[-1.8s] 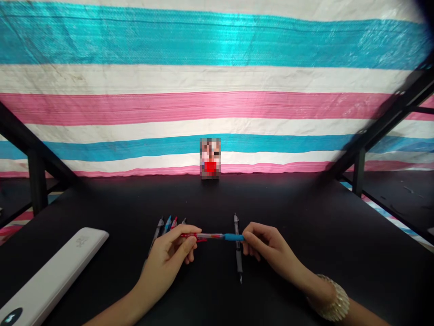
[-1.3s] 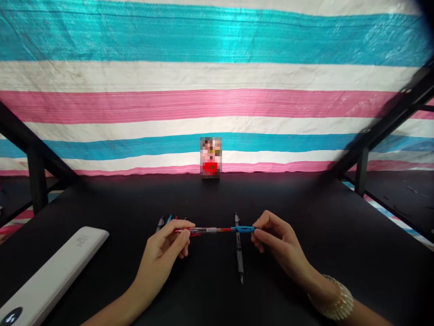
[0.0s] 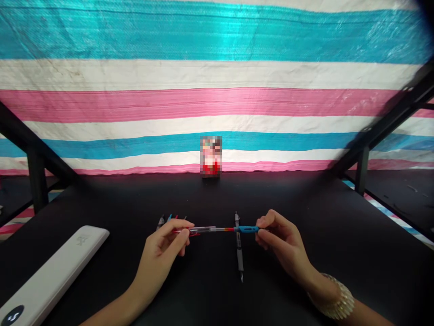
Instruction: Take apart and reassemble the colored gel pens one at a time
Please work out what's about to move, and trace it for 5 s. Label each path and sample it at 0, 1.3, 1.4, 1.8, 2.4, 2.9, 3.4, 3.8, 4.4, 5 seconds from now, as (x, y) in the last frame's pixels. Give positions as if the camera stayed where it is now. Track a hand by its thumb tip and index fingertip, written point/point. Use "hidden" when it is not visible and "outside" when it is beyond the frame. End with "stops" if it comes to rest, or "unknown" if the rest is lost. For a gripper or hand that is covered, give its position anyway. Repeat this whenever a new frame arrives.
red gel pen with blue grip: (217, 229) (219, 235) (218, 234) (217, 236) (217, 239) (218, 241) (220, 247) (215, 237) (188, 248) (186, 251)
left hand: (189, 230)/(194, 230) (201, 236)/(204, 236) (200, 234)/(203, 235) (201, 234)/(203, 235) (201, 233)/(204, 235) (197, 241)/(204, 239) (195, 243)/(204, 242) (201, 221)/(201, 218) (194, 217)/(189, 204) (195, 219)/(191, 206)
right hand: (257, 231)/(263, 231) (245, 240)/(242, 235) (247, 236)/(245, 232) (248, 235)/(245, 235) (246, 242)/(254, 258) (246, 241)/(259, 261) (245, 239)/(258, 266) (248, 237)/(241, 257) (247, 239)/(239, 243) (245, 241)/(239, 244)

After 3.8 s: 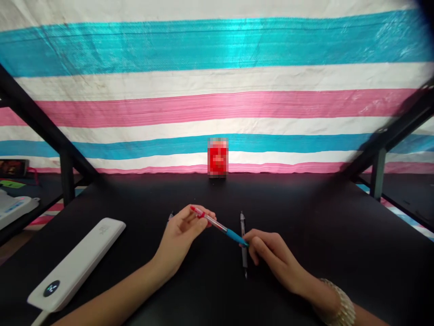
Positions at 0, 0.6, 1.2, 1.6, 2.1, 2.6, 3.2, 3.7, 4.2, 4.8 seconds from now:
red gel pen with blue grip: (220, 226) (198, 236) (197, 239) (195, 237) (191, 234) (183, 249) (193, 217) stops
black gel pen with gray grip: (244, 246) (244, 246) (244, 246) (244, 246) (244, 246) (244, 246) (234, 238) (205, 245) (219, 237) (220, 253)
left hand: (208, 217)/(208, 214) (201, 213)/(197, 201) (202, 215)/(199, 204) (200, 214)/(198, 203) (199, 214)/(198, 201) (199, 228)/(202, 217) (236, 268)/(241, 270) (230, 260)/(236, 260) (213, 237)/(220, 232) (216, 248)/(215, 268)
right hand: (251, 234)/(245, 253) (251, 236)/(244, 240) (250, 238)/(243, 241) (250, 239)/(244, 241) (250, 241)/(244, 242) (251, 239)/(245, 239) (255, 233)/(249, 234) (236, 263)/(239, 271) (243, 243)/(245, 257) (245, 243)/(246, 261)

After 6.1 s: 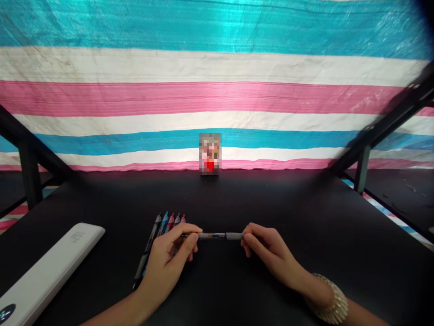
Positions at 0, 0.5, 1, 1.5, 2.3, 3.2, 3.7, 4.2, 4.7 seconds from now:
black gel pen with gray grip: (213, 235) (213, 234) (213, 234) (214, 235) (215, 228) (217, 224) (218, 236) stops
left hand: (195, 233)/(201, 234) (194, 234)/(200, 234) (195, 233)/(201, 233) (195, 231)/(200, 233) (188, 224)/(192, 227) (178, 220)/(184, 223) (200, 233)/(202, 233) stops
right hand: (243, 232)/(246, 251) (243, 234)/(246, 244) (243, 232)/(246, 243) (241, 236)/(246, 238) (253, 234)/(255, 232) (260, 231)/(264, 228) (253, 239)/(252, 237) (246, 237)/(245, 228) (246, 240)/(245, 245)

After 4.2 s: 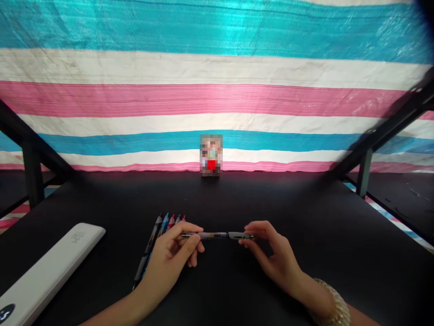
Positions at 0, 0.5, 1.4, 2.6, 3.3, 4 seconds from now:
black gel pen with gray grip: (217, 235) (217, 239) (217, 239) (195, 258) (196, 255) (173, 225)
left hand: (202, 234)/(203, 233) (203, 233)/(204, 234) (205, 234)/(205, 236) (197, 225)/(193, 214) (196, 225)/(191, 212) (177, 200)/(171, 189)
right hand: (247, 240)/(246, 230) (246, 243)/(245, 248) (248, 242)/(247, 249) (245, 250)/(236, 241) (244, 248)/(236, 242) (247, 245)/(239, 239)

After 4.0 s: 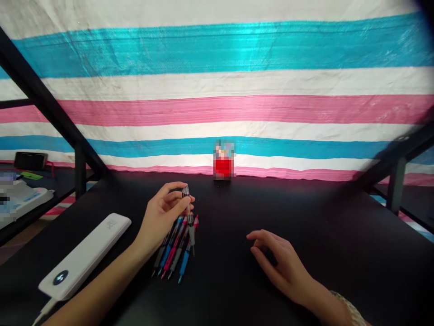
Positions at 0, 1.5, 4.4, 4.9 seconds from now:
red gel pen with blue grip: (188, 251) (203, 249) (234, 252) (234, 252)
black gel pen with gray grip: (189, 220) (209, 245) (242, 251) (242, 251)
black gel pen with gray grip: (161, 251) (186, 243) (209, 242) (209, 242)
blue gel pen: (167, 249) (191, 245) (219, 254) (219, 254)
pink gel pen: (173, 250) (195, 246) (224, 254) (224, 254)
gel pen with gray grip: (180, 250) (200, 247) (229, 254) (229, 254)
left hand: (193, 199)/(188, 189) (201, 286)/(221, 253) unknown
right hand: (257, 247)/(249, 240) (261, 233)/(256, 228) unknown

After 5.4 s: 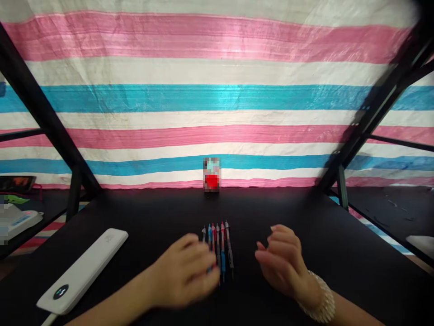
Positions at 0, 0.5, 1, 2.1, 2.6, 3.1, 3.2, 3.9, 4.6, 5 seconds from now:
black gel pen with gray grip: (204, 235) (202, 253) (199, 239) (211, 237) (212, 238) (213, 238) (213, 236) (216, 235) stops
right hand: (258, 249)/(255, 253) (242, 225)/(235, 228) (242, 227)/(234, 228) (233, 239)/(226, 235) (233, 238)/(231, 245) (231, 240)/(227, 243) (232, 240)/(228, 242) (233, 237)/(232, 243) (233, 235)/(235, 242) (233, 235)/(236, 243)

